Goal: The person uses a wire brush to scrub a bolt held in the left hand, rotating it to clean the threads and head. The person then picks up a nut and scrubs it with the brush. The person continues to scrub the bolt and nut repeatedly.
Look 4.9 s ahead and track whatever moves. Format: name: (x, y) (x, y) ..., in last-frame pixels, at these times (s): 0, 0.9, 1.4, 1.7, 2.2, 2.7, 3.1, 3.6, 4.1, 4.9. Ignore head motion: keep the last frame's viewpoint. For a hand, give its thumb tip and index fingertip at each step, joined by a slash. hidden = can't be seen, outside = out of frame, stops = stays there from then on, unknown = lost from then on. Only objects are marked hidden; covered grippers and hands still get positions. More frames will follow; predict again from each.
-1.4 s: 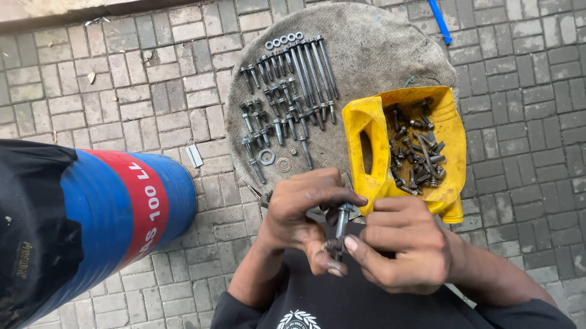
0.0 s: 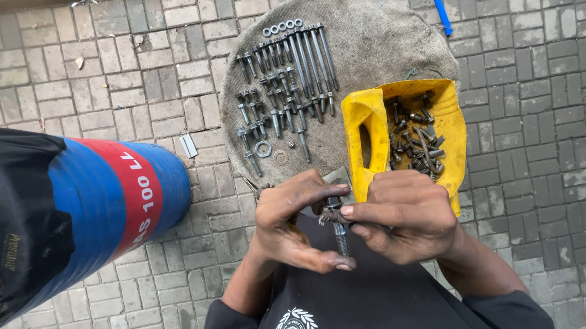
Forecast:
large steel flange bolt: (340, 228) (351, 225) (346, 238) (342, 233) (337, 229) (340, 222) (336, 214) (335, 206) (348, 210) (349, 222)
rolled piece of brown sandpaper: (334, 216) (346, 207) (338, 225) (334, 222) (332, 217) (335, 212) (331, 226) (325, 203) (339, 211) (342, 207)
left hand: (352, 264)/(343, 187) (369, 264)/(340, 187) (366, 277)/(347, 198) (353, 271)/(348, 195) (349, 272)/(348, 193) (350, 262)/(348, 187) (346, 256)/(345, 182) (347, 247)/(348, 176) (354, 252)/(362, 176) (361, 266)/(366, 181)
right hand: (354, 227)/(344, 211) (360, 220)/(360, 203) (362, 240)/(349, 224) (359, 234)/(345, 223) (359, 224)/(347, 216) (357, 223)/(345, 211) (358, 227)/(341, 214) (349, 215)/(336, 202) (366, 220)/(350, 210) (370, 216)/(361, 209)

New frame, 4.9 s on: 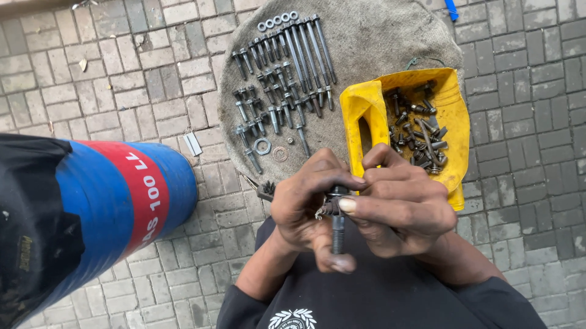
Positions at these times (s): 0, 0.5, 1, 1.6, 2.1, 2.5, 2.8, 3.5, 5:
large steel flange bolt: (338, 222) (341, 218) (298, 214) (348, 195) (345, 222) (324, 237) (318, 243) hidden (372, 260)
rolled piece of brown sandpaper: (331, 207) (346, 201) (375, 181) (397, 184) (356, 221) (326, 232) (324, 237) (328, 245) (380, 255)
left hand: (349, 267)/(356, 180) (355, 262)/(356, 173) (325, 266)/(312, 163) (366, 216)/(343, 160) (363, 235)/(334, 193) (339, 244)/(317, 217) (335, 243)/(316, 219) (338, 244)/(321, 222) (388, 269)/(370, 234)
right hand: (359, 216)/(350, 209) (370, 203)/(365, 198) (382, 182)/(376, 174) (393, 177)/(394, 169) (362, 223)/(363, 212) (335, 250)/(330, 244) (333, 251)/(329, 247) (339, 245)/(330, 251) (387, 254)/(383, 260)

